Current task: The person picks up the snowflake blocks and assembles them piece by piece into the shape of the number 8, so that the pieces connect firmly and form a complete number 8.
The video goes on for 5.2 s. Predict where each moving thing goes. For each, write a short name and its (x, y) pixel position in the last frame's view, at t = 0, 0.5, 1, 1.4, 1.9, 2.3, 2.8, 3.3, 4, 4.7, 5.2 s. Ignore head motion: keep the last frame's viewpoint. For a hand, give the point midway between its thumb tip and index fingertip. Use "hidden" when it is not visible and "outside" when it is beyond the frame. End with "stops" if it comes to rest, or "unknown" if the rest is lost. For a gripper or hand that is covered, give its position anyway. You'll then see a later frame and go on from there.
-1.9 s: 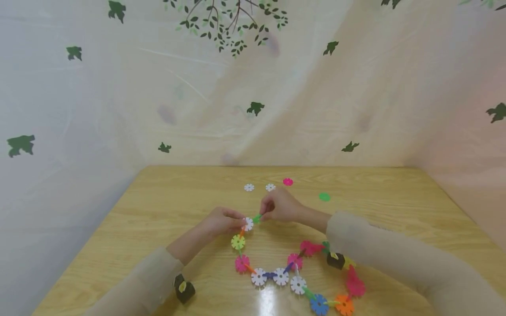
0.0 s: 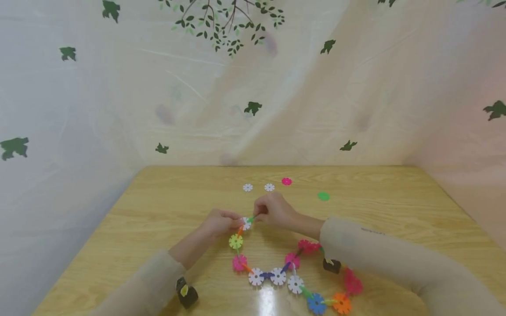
multicolored snowflake block chain: (278, 276) (280, 281) (280, 279) (280, 280) (280, 279) (281, 279) (280, 280) (278, 282) (285, 288) stops
green snowflake block: (251, 220) (251, 226) (251, 225) (249, 225) (249, 225) (249, 225) (249, 225) (250, 227) (248, 236) (244, 236) (242, 235)
white snowflake block: (270, 187) (269, 187) (268, 188) (274, 193) (268, 216) (260, 220) (259, 221) (259, 225) (256, 232) (251, 232) (249, 231)
left hand: (244, 222) (241, 229) (242, 228) (242, 228) (241, 228) (241, 228) (242, 228) (243, 229) (241, 236) (250, 230) (248, 229)
right hand: (255, 220) (265, 198) (269, 188) (274, 193) (269, 214) (263, 218) (262, 219) (260, 222) (257, 227) (279, 211) (321, 193)

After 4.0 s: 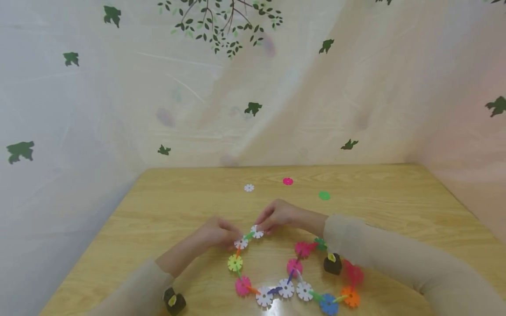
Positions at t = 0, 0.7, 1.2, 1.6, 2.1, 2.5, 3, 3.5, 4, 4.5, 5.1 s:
green snowflake block: (249, 236) (245, 236) (244, 235) (243, 234) (242, 233) (241, 234) (242, 234) (241, 233) (239, 233) (235, 236) (236, 236)
white snowflake block: (257, 232) (252, 232) (250, 231) (251, 230) (250, 229) (248, 229) (248, 229) (248, 227) (246, 228) (241, 231) (242, 230)
green snowflake block: (324, 196) (324, 196) (323, 194) (319, 196) (293, 211) (273, 220) (259, 228) (256, 227) (255, 228) (251, 229) (252, 230)
left hand: (243, 236) (251, 230) (250, 229) (249, 228) (248, 227) (248, 227) (248, 226) (247, 225) (245, 227) (240, 228) (241, 228)
right hand: (259, 227) (280, 211) (322, 193) (319, 197) (294, 206) (277, 217) (265, 227) (261, 228) (263, 222) (255, 192) (257, 195)

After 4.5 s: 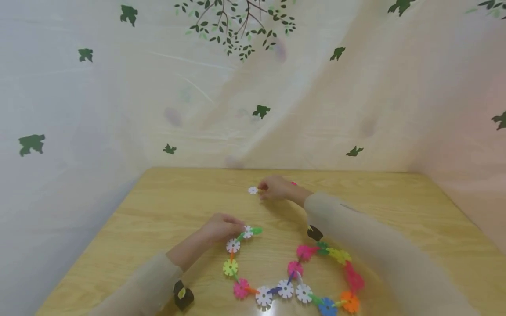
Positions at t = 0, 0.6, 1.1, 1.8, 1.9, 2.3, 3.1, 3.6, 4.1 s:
white snowflake block: (253, 190) (261, 196) (273, 205) (271, 232) (271, 231) (269, 231) (266, 230) (263, 230) (258, 229)
left hand: (246, 230) (246, 229) (247, 229) (248, 230) (249, 230) (250, 231) (250, 226) (262, 227) (256, 227)
right hand: (260, 194) (262, 197) (272, 206) (272, 229) (272, 228) (271, 227) (269, 225) (268, 225) (289, 197)

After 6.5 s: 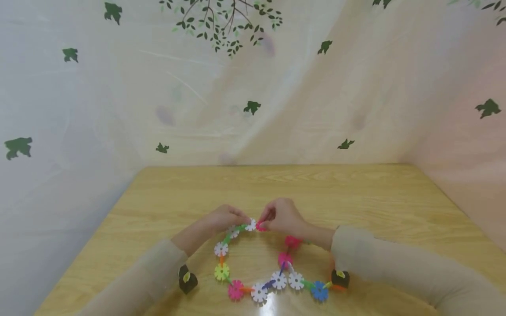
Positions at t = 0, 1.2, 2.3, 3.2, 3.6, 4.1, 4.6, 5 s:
multicolored snowflake block chain: (278, 280) (281, 277) (286, 270) (284, 257) (283, 254) (282, 246) (280, 240) (279, 239)
green snowflake block: (227, 240) (226, 242) (232, 250) (239, 254) (240, 254) (242, 252) (243, 247) (242, 245)
white snowflake block: (234, 232) (232, 235) (239, 241) (245, 245) (246, 246) (248, 243) (249, 239) (247, 238)
green snowflake block: (242, 228) (240, 229) (246, 235) (253, 241) (255, 242) (256, 238) (255, 233) (254, 232)
white snowflake block: (251, 226) (249, 226) (256, 233) (263, 239) (265, 241) (265, 236) (265, 230) (263, 229)
pink snowflake block: (260, 226) (258, 228) (266, 235) (272, 244) (273, 245) (274, 240) (273, 233) (271, 231)
left hand: (251, 223) (249, 225) (256, 231) (265, 237) (266, 239) (264, 234) (264, 228) (260, 226)
right hand: (261, 226) (287, 233) (289, 253) (285, 249) (284, 247) (282, 238) (281, 231) (282, 229)

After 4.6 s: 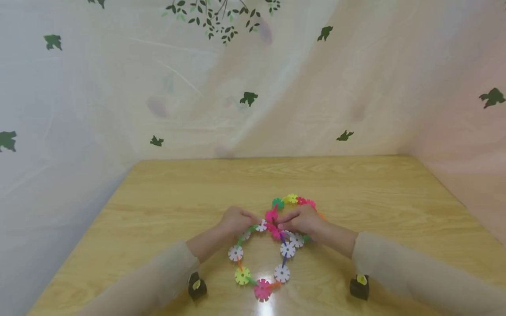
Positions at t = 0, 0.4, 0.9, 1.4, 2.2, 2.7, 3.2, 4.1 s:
white snowflake block: (245, 235) (244, 234) (243, 232) (241, 230) stops
left hand: (261, 223) (258, 221) (258, 226) (268, 278) (265, 273) (266, 270) (266, 265) (247, 213)
right hand: (278, 226) (280, 224) (277, 236) (276, 270) (278, 269) (277, 265) (274, 264) (303, 227)

